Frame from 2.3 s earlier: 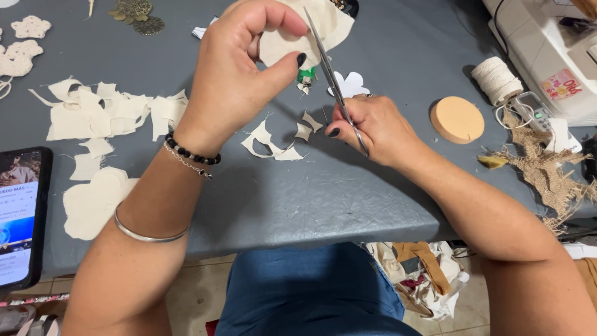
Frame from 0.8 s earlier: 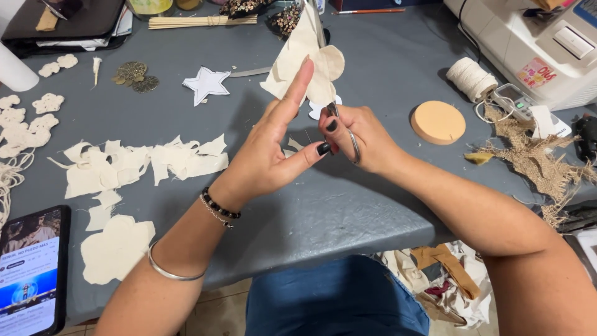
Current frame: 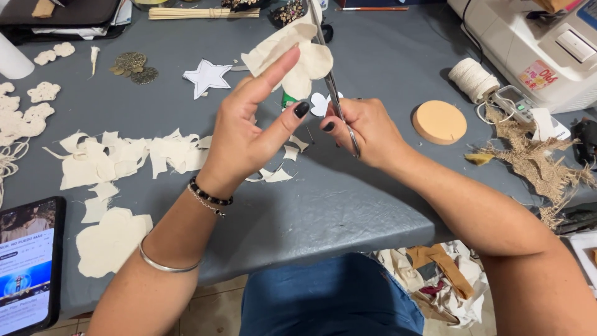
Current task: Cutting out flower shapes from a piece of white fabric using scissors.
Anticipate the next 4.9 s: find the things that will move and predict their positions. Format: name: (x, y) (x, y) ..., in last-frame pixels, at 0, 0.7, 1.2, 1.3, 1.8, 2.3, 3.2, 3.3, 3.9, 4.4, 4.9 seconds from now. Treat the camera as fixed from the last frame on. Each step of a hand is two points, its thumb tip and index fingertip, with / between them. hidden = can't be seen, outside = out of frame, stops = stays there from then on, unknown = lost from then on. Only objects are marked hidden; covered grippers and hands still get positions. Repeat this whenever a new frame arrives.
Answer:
metal scissors: (330, 82) (326, 92) (326, 90) (324, 88) (316, 108) (317, 107) (314, 106) (313, 104) (350, 85) (355, 79) (363, 79)
white fabric flower piece: (291, 61) (282, 70) (286, 80) (282, 78) (272, 89) (264, 84) (251, 79) (250, 78) (298, 107) (308, 107) (316, 95)
left hand: (302, 109)/(293, 53) (289, 96)/(288, 73) (290, 98)/(293, 85) (290, 95)/(291, 85) (288, 89)/(278, 105) (283, 86)/(272, 102) (269, 76)/(255, 95) (269, 74)/(255, 94) (307, 125)/(298, 128) (290, 119)/(301, 116) (309, 120)/(322, 108)
right hand: (325, 118)/(336, 132) (327, 135)/(331, 140) (327, 132)/(332, 139) (324, 135)/(331, 141) (317, 153)/(329, 150) (319, 149)/(330, 151) (313, 150)/(331, 148) (313, 149)/(331, 149) (326, 121)/(319, 131) (318, 124)/(321, 125) (322, 118)/(327, 127)

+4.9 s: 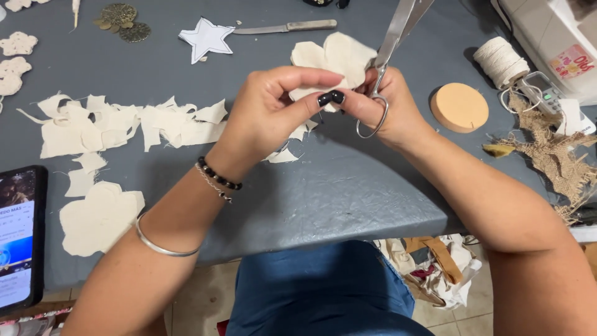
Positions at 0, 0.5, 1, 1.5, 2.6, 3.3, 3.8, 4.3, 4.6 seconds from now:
metal scissors: (385, 52) (344, 74) (328, 87) (327, 82) (348, 60) stops
white fabric flower piece: (330, 67) (290, 37) (294, 38) (293, 34) (320, 20) (321, 16) (321, 19) stops
left hand: (321, 97)/(336, 83) (294, 67)/(300, 45) (299, 69)/(304, 46) (296, 69)/(303, 42) (325, 93)/(328, 26) (323, 103)/(329, 25) stops
right hand: (334, 95)/(339, 105) (333, 114)/(326, 120) (323, 133)/(330, 131) (327, 130)/(333, 130) (354, 96)/(343, 129) (347, 90)/(346, 126) (357, 93)/(346, 119) (352, 87)/(348, 126) (352, 89)/(348, 126)

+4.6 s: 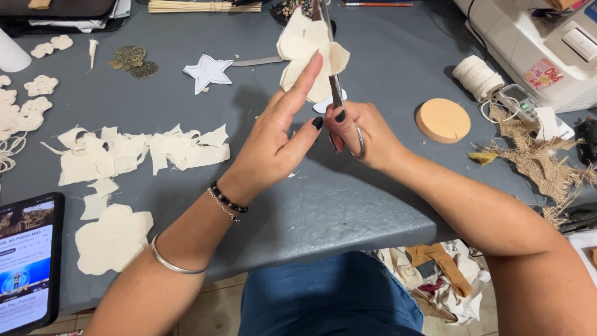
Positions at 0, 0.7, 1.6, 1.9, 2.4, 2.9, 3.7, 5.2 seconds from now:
metal scissors: (334, 82) (338, 83) (364, 85) (364, 82) (330, 97) (315, 112) (317, 109) (317, 103)
white fabric flower piece: (310, 54) (314, 54) (310, 92) (312, 91) (276, 75) (282, 78) (281, 79) (269, 76)
left hand: (310, 125)/(316, 60) (315, 122)/(316, 63) (290, 114)/(312, 102) (307, 116)/(319, 97) (280, 86)/(278, 66) (291, 95)/(290, 69) (295, 94)/(290, 67) (270, 88)/(273, 70)
right hand: (338, 110)/(339, 143) (341, 110)/(339, 138) (321, 116)/(326, 119) (321, 116)/(325, 124) (323, 126)/(318, 139) (313, 153)/(320, 154) (319, 147)/(326, 155) (318, 146)/(331, 146)

